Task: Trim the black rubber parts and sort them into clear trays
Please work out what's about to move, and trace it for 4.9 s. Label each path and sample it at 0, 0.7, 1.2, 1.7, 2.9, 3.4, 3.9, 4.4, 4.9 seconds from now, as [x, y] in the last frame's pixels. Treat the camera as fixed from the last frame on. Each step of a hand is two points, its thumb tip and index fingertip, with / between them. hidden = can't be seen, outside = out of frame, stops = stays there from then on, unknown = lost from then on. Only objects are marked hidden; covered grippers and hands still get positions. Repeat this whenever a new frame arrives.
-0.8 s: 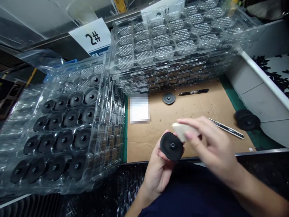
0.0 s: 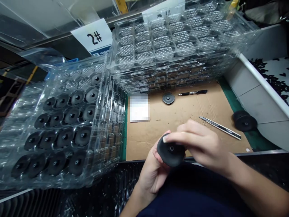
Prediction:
black rubber disc: [171, 150] [177, 156] [171, 154] [166, 153] [176, 157] [173, 155] [173, 152] [170, 150] [167, 149]
cream wedge-shaped sponge: [168, 139] [198, 139] [166, 155] [179, 130] [172, 137] [179, 127] [187, 147] [180, 146] [158, 149]
left hand: [161, 150]/[169, 134] [166, 163]/[178, 139] unknown
right hand: [183, 143]/[168, 142] [200, 138]/[194, 133] [180, 156]/[165, 157] [182, 132]/[173, 130] [183, 154]/[172, 146] [182, 131]/[173, 125] [187, 148]/[181, 146] [180, 151]/[168, 151] [172, 153]/[161, 150]

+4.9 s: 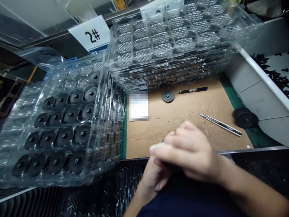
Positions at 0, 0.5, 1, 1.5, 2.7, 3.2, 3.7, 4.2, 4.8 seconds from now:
black rubber disc: [166, 146] [163, 145] [162, 143] [169, 164] hidden [161, 148] [161, 145] [165, 153] [172, 152]
cream wedge-shaped sponge: [157, 146] [186, 128] [186, 131] [187, 134] [153, 157] [156, 152] [158, 147] [202, 131] [200, 138]
right hand: [171, 150]/[160, 147] [184, 133]/[178, 127] [167, 161]/[155, 153] [191, 136]/[182, 130] [166, 157]/[156, 155] [180, 138]/[176, 136] [162, 153]/[151, 150] [203, 131]/[197, 125] [198, 144]/[189, 134]

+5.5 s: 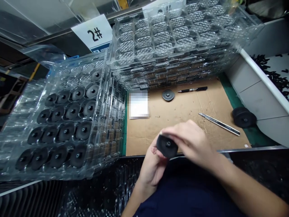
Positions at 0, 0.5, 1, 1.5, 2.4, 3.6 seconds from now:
black rubber disc: [168, 145] [162, 142] [171, 142] [159, 141] [159, 140] outside
cream wedge-shaped sponge: [163, 132] [178, 127] stops
silver utility knife: [220, 124] [220, 124] [205, 132] [191, 146] [196, 164] [207, 124]
left hand: [158, 152]/[162, 132] [148, 140]/[165, 131] [181, 150]/[151, 131] [171, 146]/[140, 137] [171, 146]/[141, 137] [215, 160]/[229, 162]
right hand: [176, 133]/[167, 129] [193, 125]/[190, 117] [199, 131]/[197, 127] [188, 148]/[182, 141] [188, 161]/[179, 158] outside

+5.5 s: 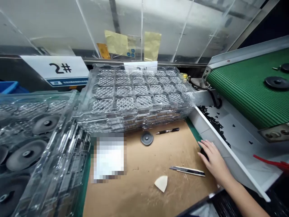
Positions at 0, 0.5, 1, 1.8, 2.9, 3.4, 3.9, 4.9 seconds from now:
black rubber disc: [276, 83] [271, 80] [198, 177] outside outside outside outside outside
cream wedge-shaped sponge: [161, 183] [161, 183] [161, 183] hidden outside outside outside hidden
right hand: [200, 153]/[197, 145] [265, 70]/[268, 66] [215, 194]/[194, 166] [162, 211]/[156, 208] outside outside outside outside

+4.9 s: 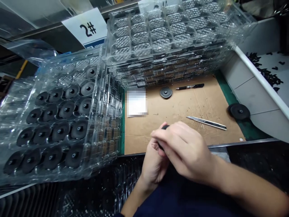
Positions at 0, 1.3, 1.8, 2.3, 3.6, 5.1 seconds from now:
black rubber disc: [164, 137] [177, 153] [177, 154] [170, 141] [169, 140] [169, 144]
cream wedge-shaped sponge: hidden [202, 130] [184, 136] [159, 145] hidden [158, 130]
left hand: [167, 147]/[163, 126] [166, 157]/[179, 137] [173, 146]/[177, 139] [167, 136]/[172, 131] [163, 144]/[165, 127] [165, 149]/[166, 130]
right hand: [170, 148]/[159, 143] [202, 134]/[194, 124] [183, 148]/[168, 152] [169, 145]/[157, 141] [183, 139]/[173, 136] [175, 137]/[163, 133]

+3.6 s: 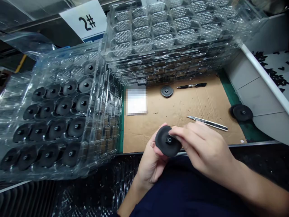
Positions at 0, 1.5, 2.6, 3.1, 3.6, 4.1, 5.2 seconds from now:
black rubber disc: [168, 141] [168, 145] [168, 149] [169, 153] [173, 156] [170, 151] [153, 139]
cream wedge-shaped sponge: hidden [157, 131] [159, 135] [197, 149] [177, 141] [154, 138] [165, 142]
left hand: [162, 146]/[164, 127] [164, 151]/[166, 130] [161, 155]/[163, 130] [165, 163]/[167, 134] [164, 154]/[173, 142] [159, 149]/[166, 137] [144, 148]/[148, 126]
right hand: [183, 141]/[172, 137] [174, 138]/[162, 135] [177, 147]/[165, 142] [199, 146]/[192, 141] [180, 144]/[167, 144] [173, 137]/[160, 136] [174, 140]/[165, 138]

